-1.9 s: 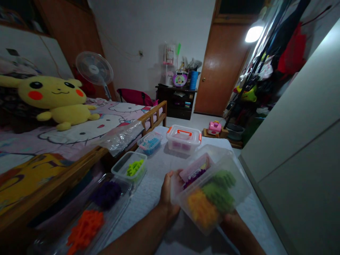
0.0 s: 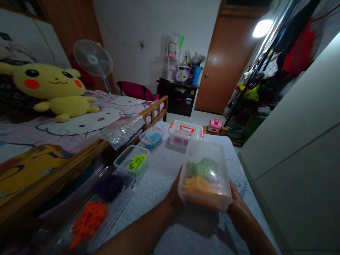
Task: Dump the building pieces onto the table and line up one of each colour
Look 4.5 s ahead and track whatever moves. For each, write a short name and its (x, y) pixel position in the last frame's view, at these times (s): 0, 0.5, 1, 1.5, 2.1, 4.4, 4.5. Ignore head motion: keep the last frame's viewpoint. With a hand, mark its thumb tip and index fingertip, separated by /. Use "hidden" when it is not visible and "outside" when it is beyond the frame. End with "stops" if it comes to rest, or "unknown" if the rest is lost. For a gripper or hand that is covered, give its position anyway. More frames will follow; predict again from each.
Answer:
large clear plastic tub: (205, 174) (195, 175) (194, 173) (212, 175) (211, 185) (225, 146) (225, 145)
pile of yellow, green and purple building pieces: (202, 181) (193, 183) (187, 182) (190, 180) stops
left hand: (191, 167)/(198, 166) (185, 168)/(185, 162) unknown

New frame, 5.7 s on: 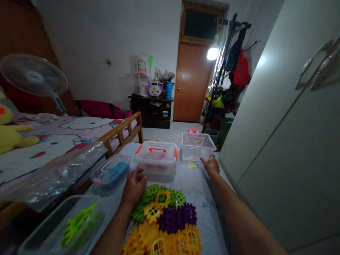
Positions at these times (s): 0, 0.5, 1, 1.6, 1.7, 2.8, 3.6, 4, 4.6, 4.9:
clear box with orange latches: (157, 161) (157, 161) (157, 161) (157, 161) (157, 161) (157, 161) (162, 166) (169, 172) (171, 187) (169, 189)
clear lid with orange handle: (157, 151) (157, 151) (157, 151) (157, 151) (157, 151) (157, 151) (162, 158) (169, 167) (172, 182) (170, 185)
red building pieces: hidden hidden hidden hidden hidden hidden (163, 169) (168, 173) (171, 187) (168, 190)
left hand: (146, 176)/(143, 171) (146, 176)/(143, 171) (145, 176)/(144, 171) (144, 176)/(141, 169) (144, 176)/(140, 169) (145, 175)/(140, 166) (139, 168)/(143, 169) (150, 167)/(148, 162) (141, 175)/(146, 179) (139, 179)/(144, 180)
right hand: (202, 158)/(208, 157) (203, 156)/(208, 154) (202, 150)/(205, 143) (203, 148)/(206, 145) (203, 148)/(206, 145) (201, 147)/(205, 143) (178, 156)/(178, 159) (190, 166)/(188, 162) (197, 180)/(193, 182) (204, 177)/(203, 172)

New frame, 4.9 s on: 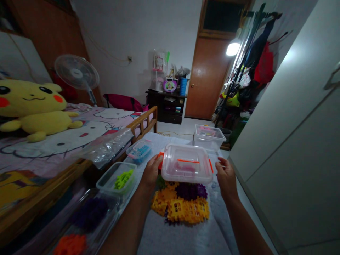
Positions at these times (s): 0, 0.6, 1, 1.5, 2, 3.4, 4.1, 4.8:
clear box with orange latches: (187, 166) (183, 165) (183, 167) (179, 164) (181, 165) (176, 152) (177, 158) (179, 160)
clear lid with orange handle: (188, 163) (199, 152) (244, 160) (218, 168) (219, 168) hidden (180, 154) (182, 158)
red building pieces: (185, 167) (179, 170) (177, 170) (178, 162) (187, 184) (182, 196) stops
left hand: (165, 155)/(168, 157) (167, 156)/(167, 155) (168, 161)/(165, 158) (171, 175)/(166, 171) (172, 190)/(171, 187) (162, 157)/(160, 153) (157, 153)/(161, 153) (164, 157)/(161, 155)
right hand: (215, 162)/(215, 159) (208, 157)/(204, 156) (234, 163)/(239, 159) (213, 172)/(216, 168) (213, 171)/(215, 173) unknown

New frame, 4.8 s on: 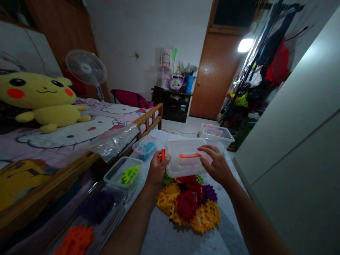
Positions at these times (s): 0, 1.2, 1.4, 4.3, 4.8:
clear box with orange latches: (186, 159) (182, 159) (182, 158) (191, 138) (191, 138)
clear lid with orange handle: (189, 157) (183, 156) (182, 155) (192, 130) (192, 130)
left hand: (171, 155)/(168, 152) (167, 158)/(160, 147) (166, 157)/(158, 147) (169, 164)/(167, 159) (175, 168)/(176, 168)
right hand: (201, 157)/(197, 150) (203, 156)/(201, 149) (203, 154)/(198, 150) (191, 139)/(189, 139) (179, 168)/(180, 163)

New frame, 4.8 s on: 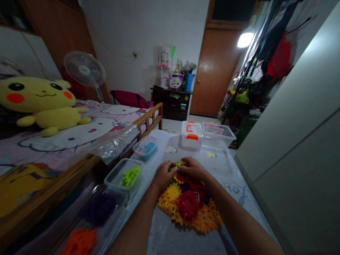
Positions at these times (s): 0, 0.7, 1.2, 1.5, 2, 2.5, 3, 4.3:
small clear plastic container: (125, 176) (125, 176) (125, 176) (125, 176) (125, 176) (126, 170) (183, 168) (209, 171)
pile of yellow, green and purple building pieces: (188, 199) (185, 203) (185, 204) (185, 205) (194, 213) stops
red building pieces: (191, 198) (192, 202) (196, 193) (195, 196) (198, 209) stops
lime green building pieces: (131, 176) (131, 176) (131, 176) (131, 176) (131, 176) (157, 173) (183, 171) (185, 177)
left hand: (176, 168)/(177, 168) (179, 174)/(178, 170) (179, 171)/(179, 165) (181, 181)/(180, 174) (161, 179)/(161, 170) (136, 176)/(141, 174) (186, 187)/(188, 187) (185, 188)/(181, 169)
right hand: (180, 168)/(180, 163) (190, 230)/(187, 186) (199, 198)/(204, 173) (202, 197)/(201, 176) (202, 201)/(197, 182) (200, 196)/(197, 188) (206, 191)/(209, 172) (203, 189)/(221, 169)

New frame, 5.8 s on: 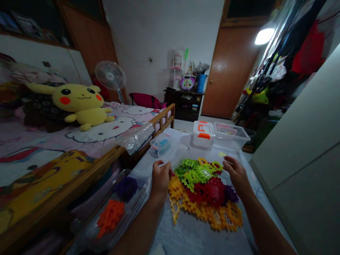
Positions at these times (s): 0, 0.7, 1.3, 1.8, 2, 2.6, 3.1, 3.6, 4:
small clear plastic container: (173, 157) (163, 158) (160, 156) (149, 153) (149, 151) (150, 154) stops
clear tray of orange and purple pieces: (117, 205) (117, 205) (117, 205) (117, 205) (117, 205) (117, 205) (118, 207) (145, 203) (159, 200)
left hand: (169, 162)/(164, 161) (177, 164)/(175, 159) (173, 167)/(174, 148) (160, 167)/(159, 149) (161, 161)/(157, 145) (157, 168)/(168, 172) (142, 180)/(150, 188) (164, 175)/(175, 183) (177, 172)/(185, 178)
right hand: (223, 161)/(223, 158) (228, 168)/(227, 166) (228, 169)/(227, 168) stops

